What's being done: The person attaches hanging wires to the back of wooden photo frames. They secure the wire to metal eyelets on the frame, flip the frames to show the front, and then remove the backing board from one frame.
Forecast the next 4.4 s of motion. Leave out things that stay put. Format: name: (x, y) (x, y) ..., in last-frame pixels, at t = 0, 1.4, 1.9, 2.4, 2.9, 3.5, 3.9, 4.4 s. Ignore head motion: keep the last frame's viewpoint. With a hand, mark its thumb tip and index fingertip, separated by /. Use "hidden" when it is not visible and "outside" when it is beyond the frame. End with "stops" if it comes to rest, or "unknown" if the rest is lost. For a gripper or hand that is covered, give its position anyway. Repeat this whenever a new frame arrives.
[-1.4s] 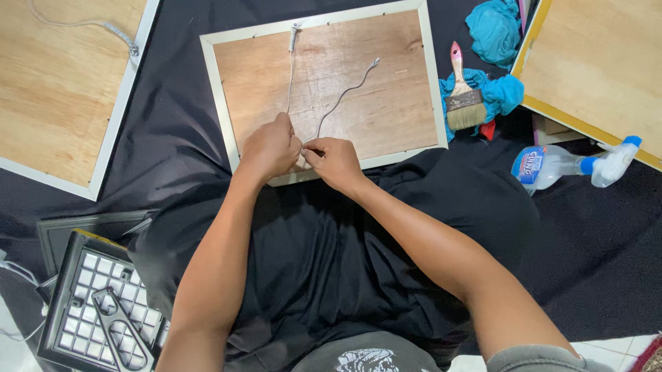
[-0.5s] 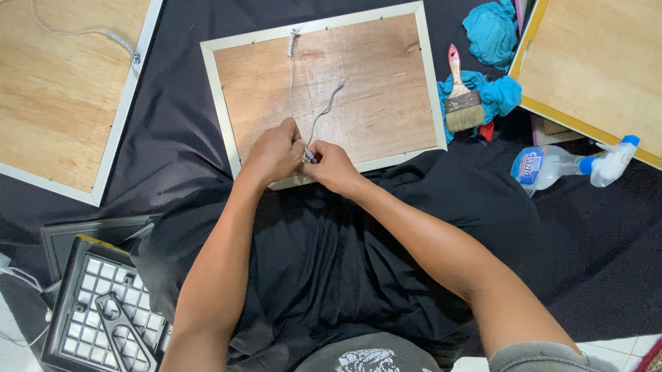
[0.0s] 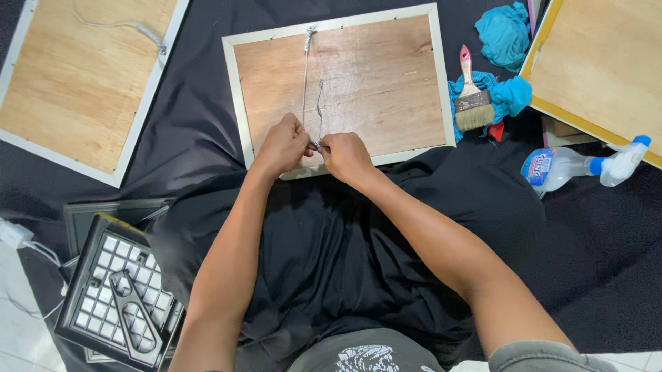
gray hanging wire: (312, 144) (295, 168) (301, 174) (298, 176) stops
left hand: (299, 137)/(296, 138) (287, 159)/(282, 159) (292, 167)/(286, 161) (290, 164)/(285, 163) (288, 165)/(284, 166) (285, 164)/(278, 160) stops
right hand: (312, 153)/(312, 150) (302, 172)/(304, 166) (294, 184)/(307, 182) (304, 182)/(307, 179) (366, 118)/(366, 113) (299, 179)/(303, 174) (297, 180)/(300, 174) (302, 176)/(302, 177)

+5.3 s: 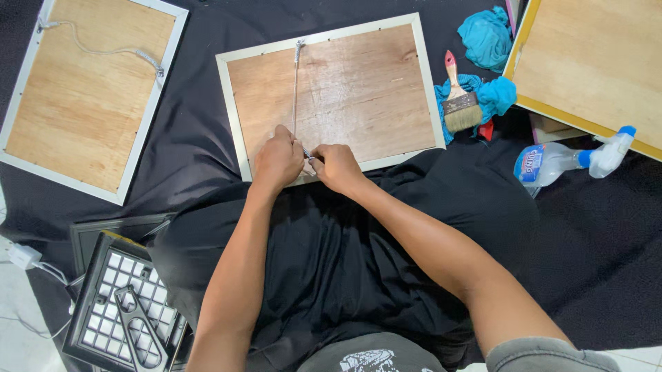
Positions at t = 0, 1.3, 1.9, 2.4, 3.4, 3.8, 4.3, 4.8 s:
left hand: (297, 141)/(289, 140) (303, 149)/(305, 156) (293, 153)/(288, 146) (300, 150)/(295, 155) stops
right hand: (310, 161)/(311, 156) (311, 162)/(309, 158) (310, 162)/(309, 156) (313, 163)/(311, 156) (323, 146)/(325, 141) (324, 153)/(326, 148) (304, 166)/(314, 160) (311, 163)/(312, 158)

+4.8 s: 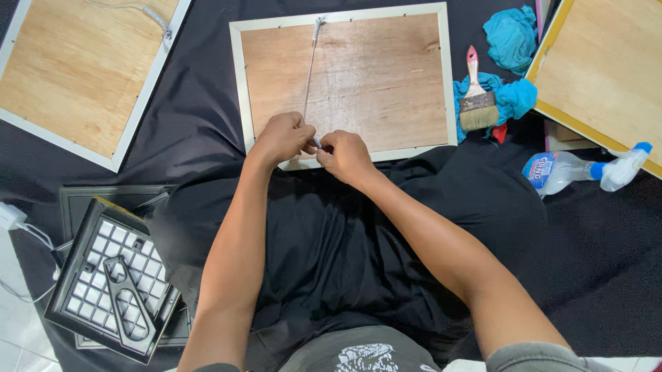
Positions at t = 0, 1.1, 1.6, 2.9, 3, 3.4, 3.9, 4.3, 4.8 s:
right hand: (320, 151)/(321, 146) (361, 135)/(364, 134) (329, 146)/(330, 140) (325, 143)/(325, 139) (325, 144)/(324, 139) (330, 146)/(330, 145) (333, 143)/(329, 146) (334, 136)/(336, 134) (330, 147)/(324, 144)

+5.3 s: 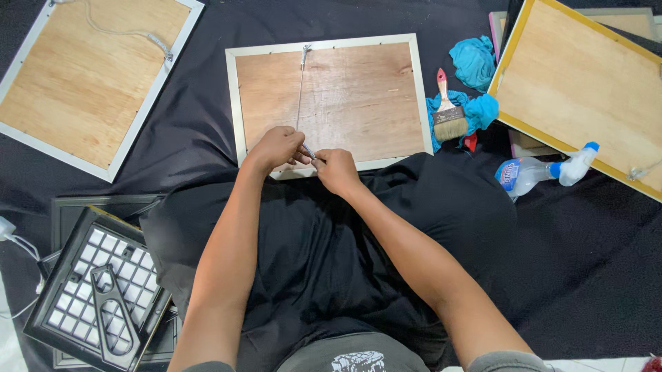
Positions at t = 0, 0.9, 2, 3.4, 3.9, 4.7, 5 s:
gray hanging wire: (306, 151) (316, 153) (313, 153) (310, 155) (316, 154) (316, 143) (316, 144)
left hand: (300, 137)/(302, 148) (310, 139)/(311, 150) (306, 139)/(309, 152) (308, 139)/(300, 149) (313, 140)/(304, 151) (311, 128)/(315, 146) (313, 127)/(318, 145)
right hand: (312, 161)/(313, 158) (325, 160)/(326, 157) (325, 160)/(330, 151) (311, 162)/(315, 160) (318, 164)/(321, 159) (326, 149)/(325, 143) (330, 151)/(330, 146)

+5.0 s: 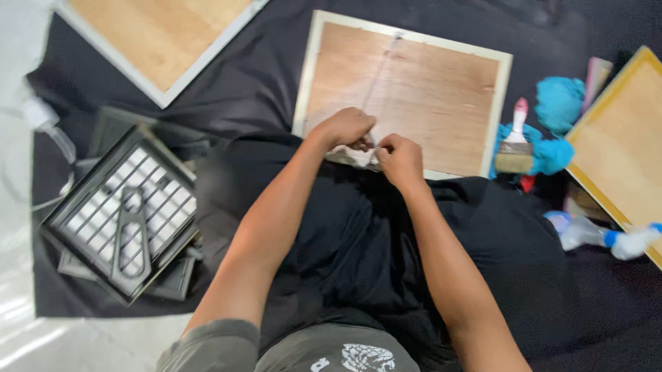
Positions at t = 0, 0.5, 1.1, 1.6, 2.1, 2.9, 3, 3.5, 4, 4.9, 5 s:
left hand: (373, 120)/(371, 139) (366, 130)/(363, 145) (361, 130)/(361, 143) (363, 127)/(362, 142) stops
right hand: (381, 149)/(382, 144) (377, 153)/(377, 143) (368, 158)/(368, 154) (357, 156)/(374, 142) (368, 157)/(376, 140) (382, 151)/(383, 149) (379, 151)/(383, 149) (361, 164)/(368, 158) (371, 159)/(369, 154) (375, 159)/(370, 151) (366, 165)/(365, 154)

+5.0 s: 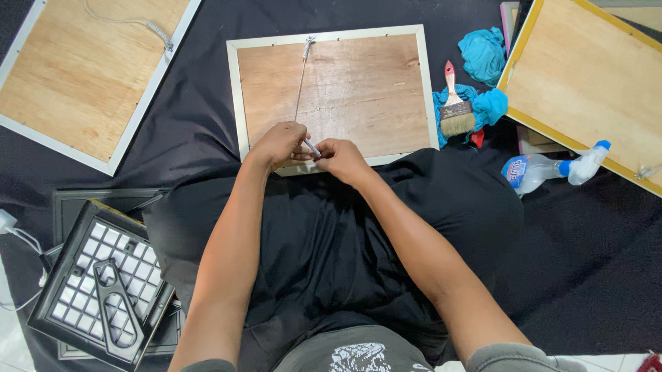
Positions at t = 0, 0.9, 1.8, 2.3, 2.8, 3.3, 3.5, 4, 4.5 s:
right hand: (317, 164)/(313, 154) (320, 154)/(322, 151) (318, 167)/(318, 162) (328, 155)/(323, 153) (327, 150)/(328, 146) (323, 158)/(321, 153) (324, 158)/(323, 154) (323, 157)/(318, 155) (322, 159)/(324, 157)

